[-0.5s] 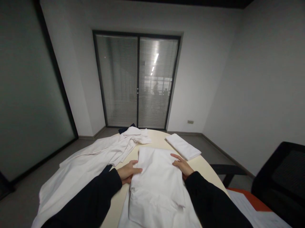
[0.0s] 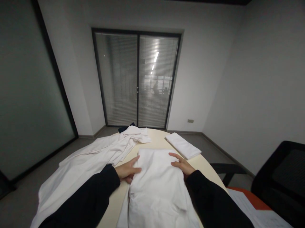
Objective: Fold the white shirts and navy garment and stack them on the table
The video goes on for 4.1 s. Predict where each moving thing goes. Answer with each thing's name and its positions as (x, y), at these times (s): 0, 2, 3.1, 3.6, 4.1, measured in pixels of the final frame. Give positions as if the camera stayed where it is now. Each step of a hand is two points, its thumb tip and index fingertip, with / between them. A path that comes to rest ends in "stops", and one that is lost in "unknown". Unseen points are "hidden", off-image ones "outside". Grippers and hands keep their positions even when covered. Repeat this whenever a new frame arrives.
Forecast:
white shirt: (157, 187) (157, 184) (158, 174) stops
left hand: (141, 170)/(138, 157) (144, 154)/(141, 150) (141, 177)/(144, 165) (141, 181)/(144, 175) (140, 177)/(145, 170)

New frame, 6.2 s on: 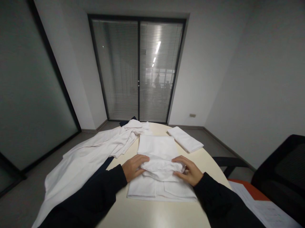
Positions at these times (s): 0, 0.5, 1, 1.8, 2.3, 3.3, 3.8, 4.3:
left hand: (146, 170)/(149, 161) (145, 169)/(149, 163) (141, 166)/(152, 163) (141, 166)/(146, 169) (145, 172)/(148, 169) (146, 200)/(144, 191) (144, 189)/(145, 183) (146, 213)/(141, 196)
right hand: (175, 174)/(173, 162) (176, 171)/(172, 160) (180, 164)/(179, 162) (178, 167)/(173, 165) (177, 175)/(178, 174) (175, 199)/(173, 191) (175, 188)/(171, 186) (175, 200)/(172, 196)

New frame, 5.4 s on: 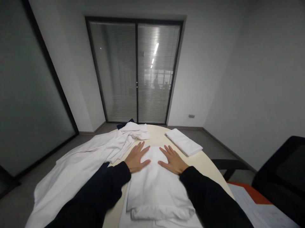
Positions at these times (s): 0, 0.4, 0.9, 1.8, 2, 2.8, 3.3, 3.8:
white shirt: (156, 186) (157, 186) (156, 179) (154, 182) (153, 180) (157, 185) stops
left hand: (149, 162)/(149, 149) (153, 178)/(156, 157) outside/(182, 210) outside/(195, 226) (178, 222)/(189, 208) (140, 159)/(135, 147) (143, 164)/(142, 153) (137, 163)/(139, 156)
right hand: (159, 162)/(161, 148) (158, 162)/(159, 149) (161, 157)/(161, 148) unknown

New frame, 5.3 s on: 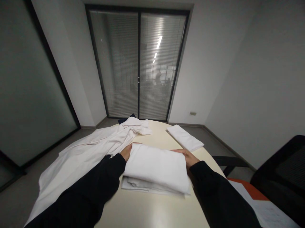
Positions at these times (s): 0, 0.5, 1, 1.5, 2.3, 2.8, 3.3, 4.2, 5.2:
white shirt: (156, 169) (158, 168) (160, 168) (154, 169) (155, 169) (156, 167) (157, 167) (161, 166) (186, 130)
left hand: (139, 148)/(140, 146) (140, 153)/(139, 152) (145, 167)/(153, 154) (146, 169)/(150, 154) (155, 174)/(157, 160) (155, 178)/(156, 157) (157, 177)/(154, 155) (156, 180)/(152, 152) (145, 160)/(140, 149)
right hand: (173, 157)/(169, 153) (174, 155)/(171, 150) (174, 156)/(171, 153) (157, 172)/(155, 154) (156, 172)/(155, 155) (157, 165)/(157, 151) (161, 158)/(166, 149) (173, 159)/(170, 152) (195, 136)/(201, 130)

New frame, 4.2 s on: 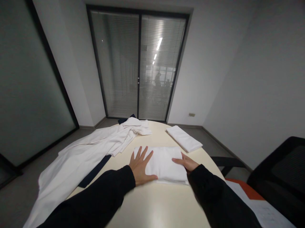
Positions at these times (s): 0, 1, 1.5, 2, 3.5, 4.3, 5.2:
white shirt: (161, 165) (185, 130) (188, 134) stops
white shirt: (83, 159) (83, 159) (83, 159) (83, 159) (83, 159) (81, 161) (93, 162)
left hand: (156, 179)/(152, 152) (145, 159)/(140, 149) (145, 159)/(141, 150) (146, 160)/(141, 150) (145, 160)/(141, 151) (123, 144)/(125, 140) (140, 157)/(141, 160)
right hand: (172, 158)/(170, 152) (194, 136)/(200, 131) (195, 139)/(199, 134) (197, 139)/(210, 136) (180, 143)/(183, 135) (167, 152)/(164, 147) (162, 152)/(159, 140)

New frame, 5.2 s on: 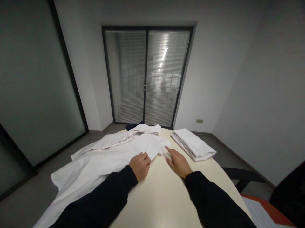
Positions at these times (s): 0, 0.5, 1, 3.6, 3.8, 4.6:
white shirt: (105, 166) (112, 170) (124, 168) (146, 176) (147, 177) (150, 161)
left hand: (148, 164)/(149, 167) (147, 177)/(152, 161) (148, 155)/(151, 155) (146, 145)/(148, 144) (147, 154)/(151, 146) (148, 142)/(142, 135)
right hand: (169, 159)/(166, 147) (172, 156)/(168, 151) (174, 151)/(176, 148) (183, 150)/(181, 146) (181, 154)/(177, 150) (176, 147)/(178, 135)

